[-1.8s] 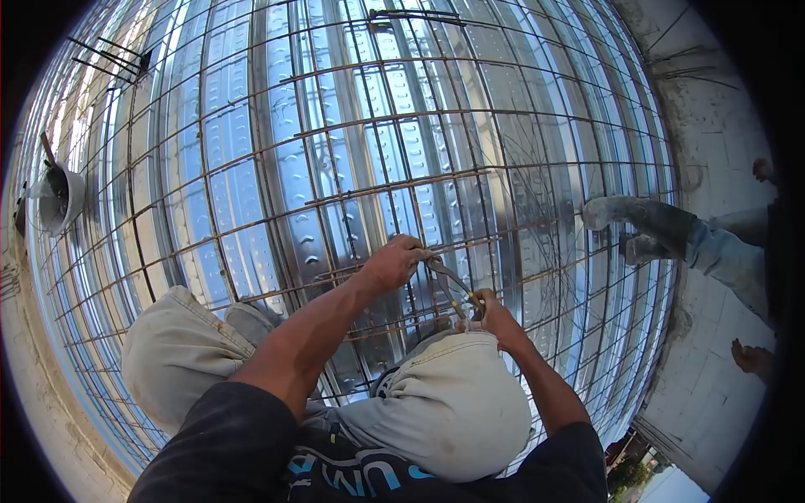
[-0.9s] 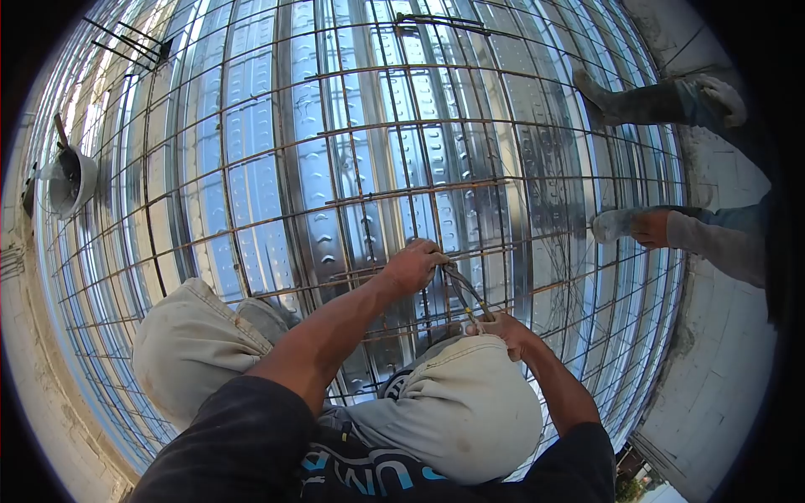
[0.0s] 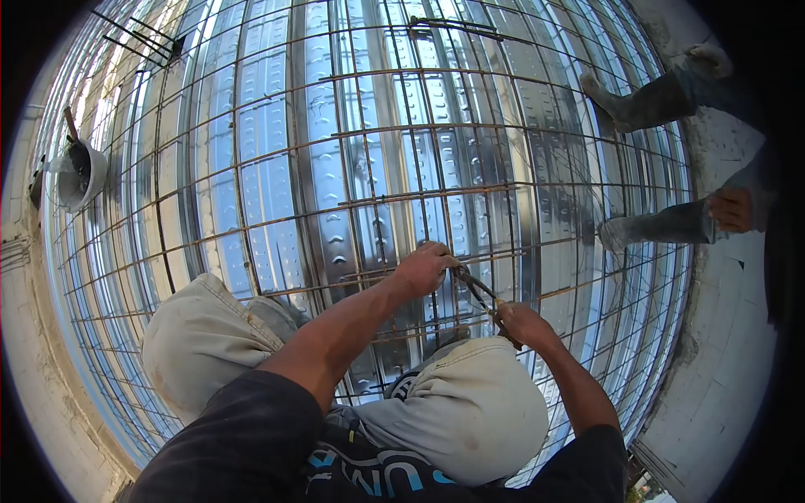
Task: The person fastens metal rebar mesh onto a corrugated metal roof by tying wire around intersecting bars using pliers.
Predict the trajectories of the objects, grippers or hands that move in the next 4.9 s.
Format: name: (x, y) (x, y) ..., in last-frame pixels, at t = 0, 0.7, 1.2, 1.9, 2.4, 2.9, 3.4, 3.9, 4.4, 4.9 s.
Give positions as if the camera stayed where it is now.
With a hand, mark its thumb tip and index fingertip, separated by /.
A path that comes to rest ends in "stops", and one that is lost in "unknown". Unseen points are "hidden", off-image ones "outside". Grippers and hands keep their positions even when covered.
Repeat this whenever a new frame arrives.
long steel pliers with yellow bands: (483, 297) (484, 295) (480, 303) (469, 310) (482, 293) (499, 251) (393, 263) (473, 254) (473, 221) (474, 219)
thin piece of tie wire: hidden hidden hidden hidden hidden (407, 180) (285, 189) (317, 203) (366, 212) (421, 224)
left hand: (442, 272)/(455, 263) (441, 273)/(456, 264) (445, 270)/(457, 263) (463, 292)/(443, 298) (455, 264)/(447, 287) (428, 143)/(401, 167) (308, 117)/(287, 143) (341, 157)/(314, 177) (351, 158)/(335, 189) (447, 192)/(446, 203)
right hand: (493, 307)/(499, 324) (492, 319)/(514, 310) (498, 308)/(473, 340) (485, 317)/(467, 329) (497, 313)/(486, 309) (498, 263)/(489, 264) (402, 288)/(401, 285) (462, 268)/(459, 272) (470, 255)/(486, 240) (436, 241)/(420, 239)

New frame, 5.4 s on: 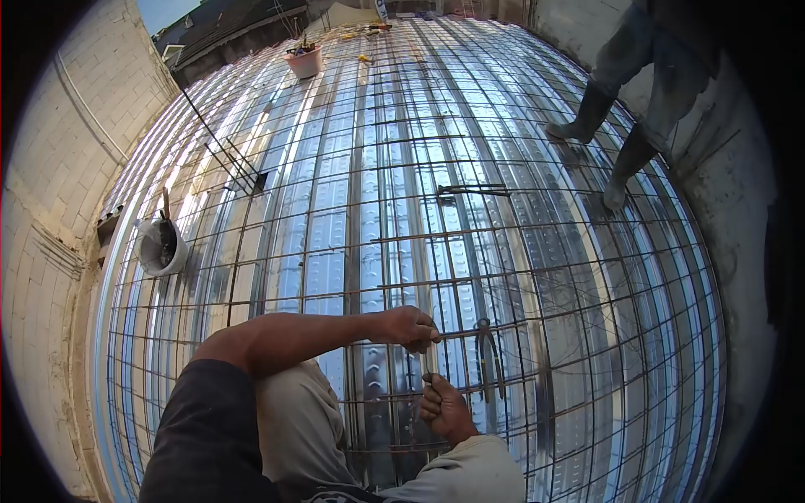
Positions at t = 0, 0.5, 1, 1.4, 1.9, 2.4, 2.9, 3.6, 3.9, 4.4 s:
thin piece of tie wire: (425, 362) (423, 363) (488, 306) (500, 204) hidden hidden hidden hidden hidden hidden
left hand: (436, 332)/(435, 342) (435, 340)/(431, 345) (412, 354)/(407, 347) (419, 336)/(421, 324) (409, 333)/(408, 321) (400, 331)/(401, 319) (403, 332)/(402, 319) (399, 331)/(400, 317) (401, 331)/(402, 318) (405, 329)/(404, 317)
right hand: (435, 373)/(424, 378) (431, 377)/(422, 378) (493, 308)/(491, 305) (496, 218)/(502, 213) (534, 258)/(539, 253) (578, 279)/(580, 276) (574, 260)/(576, 254) (574, 228)/(571, 227) (558, 240)/(556, 234) (518, 309)/(517, 305)

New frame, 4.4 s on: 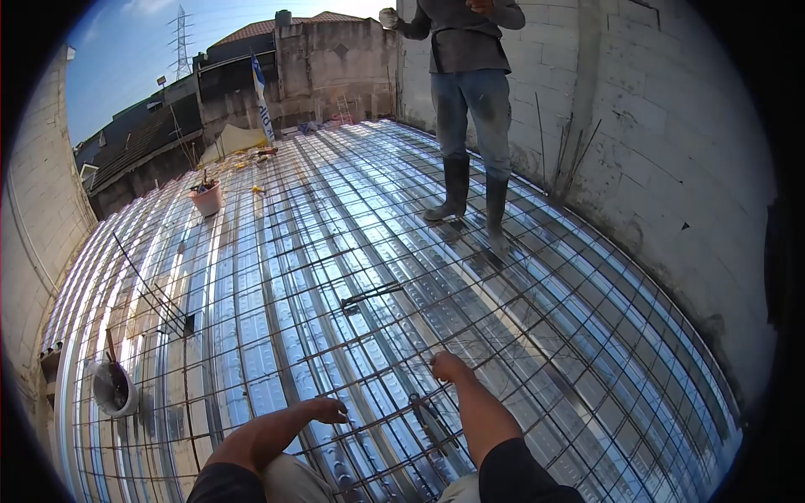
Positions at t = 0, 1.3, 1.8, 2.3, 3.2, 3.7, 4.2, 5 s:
thin piece of tie wire: hidden (369, 382) (365, 387) (363, 382) hidden hidden hidden (490, 484)
left hand: (349, 421)/(345, 413) (360, 398)/(363, 403) (358, 399)/(364, 403) (365, 393)/(360, 405) (335, 421)/(325, 419) (323, 420)/(317, 418) (324, 419)/(320, 416) (353, 429)/(348, 423)
right hand: (436, 374)/(435, 371) (378, 391)/(378, 390) (372, 394)/(377, 390) (372, 392)/(374, 389) (451, 368)/(454, 368) (427, 374)/(429, 374) (443, 358)/(446, 357) (499, 481)/(498, 483)

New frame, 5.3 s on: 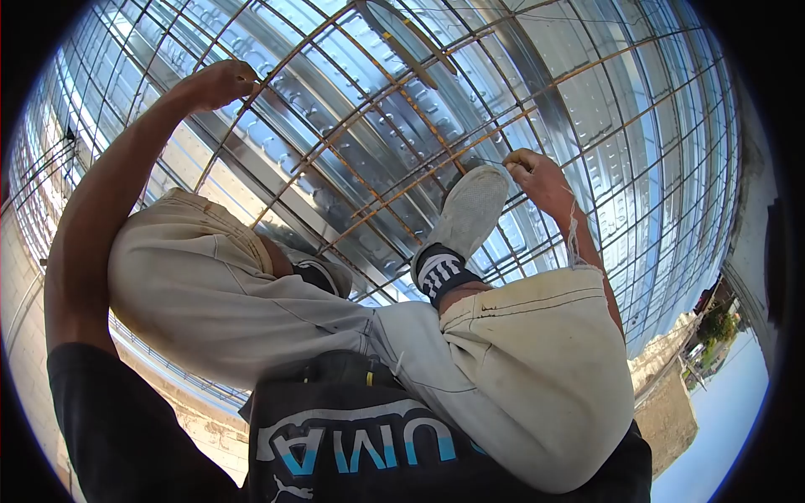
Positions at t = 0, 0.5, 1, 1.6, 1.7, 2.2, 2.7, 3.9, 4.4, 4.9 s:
thin piece of tie wire: (496, 162) (474, 158) (462, 157) (468, 161) (458, 162) (463, 163) (457, 155) (457, 162) (434, 161) (438, 152)
left hand: (254, 86)/(250, 81) (363, 115)/(355, 106) (426, 154)/(425, 136) (423, 150)/(415, 139) (420, 150)/(412, 139) (460, 159)/(453, 152) (448, 166)/(458, 146) (454, 159)/(453, 144) (429, 159)/(423, 143) (436, 175)/(436, 147)
right hand: (512, 168)/(511, 165) (485, 157)/(489, 156) (473, 154)/(481, 154) (494, 164)/(489, 160) (488, 168)/(480, 165) (460, 191)/(463, 182) (463, 171)/(463, 161) (460, 178)/(460, 182) (475, 71)/(484, 63) (403, 35)/(410, 22)

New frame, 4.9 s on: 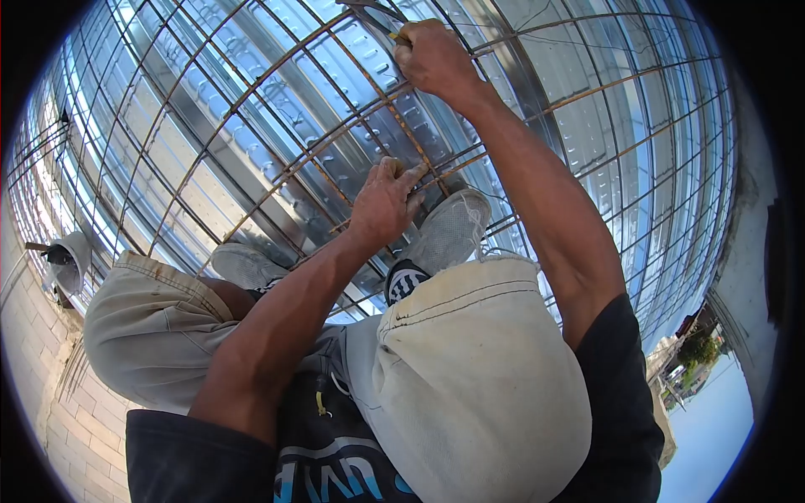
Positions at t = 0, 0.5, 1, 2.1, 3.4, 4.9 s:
long steel pliers with yellow bands: (402, 38) (548, 147) (493, 199) (494, 205) (483, 213) (494, 220)
left hand: (418, 197)/(421, 167) (416, 196)/(421, 168) (413, 195)/(420, 168) (396, 204)/(387, 180) stops
right hand: (397, 49)/(407, 35) (542, 178)/(539, 157) (519, 234)/(508, 206) (508, 218)/(523, 206) (502, 225)/(519, 250) (494, 253)/(520, 272)

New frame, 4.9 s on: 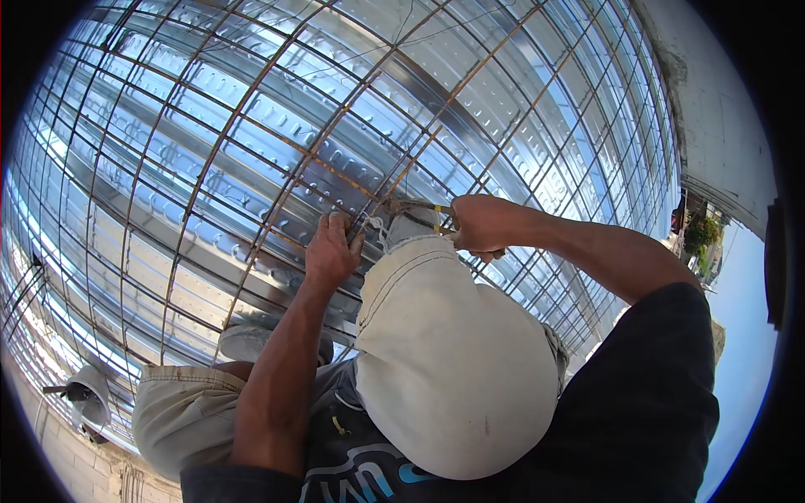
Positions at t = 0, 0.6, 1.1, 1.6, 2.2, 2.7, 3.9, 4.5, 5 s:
long steel pliers with yellow bands: (436, 216) (435, 227) (441, 223) (431, 239) (432, 235) (444, 221) (256, 134) (231, 80) (204, 117)
thin piece of tie wire: hidden hidden hidden hidden hidden hidden (181, 160) (188, 137) (202, 155)
left hand: (359, 236)/(343, 224) (360, 239)/(345, 225) (397, 209)/(391, 233) (394, 209)/(395, 219) (386, 211)/(384, 222) (393, 205)/(387, 214) (156, 186)/(167, 173) (165, 154)/(185, 142) (183, 163)/(219, 147)
right hand: (449, 244)/(478, 249) (445, 257)/(453, 246) (444, 228)/(469, 246) (450, 233)/(427, 269) (442, 233)/(435, 266) (456, 219)/(444, 246) (295, 136)/(302, 131) (189, 113)/(210, 113) (199, 105)/(210, 112)

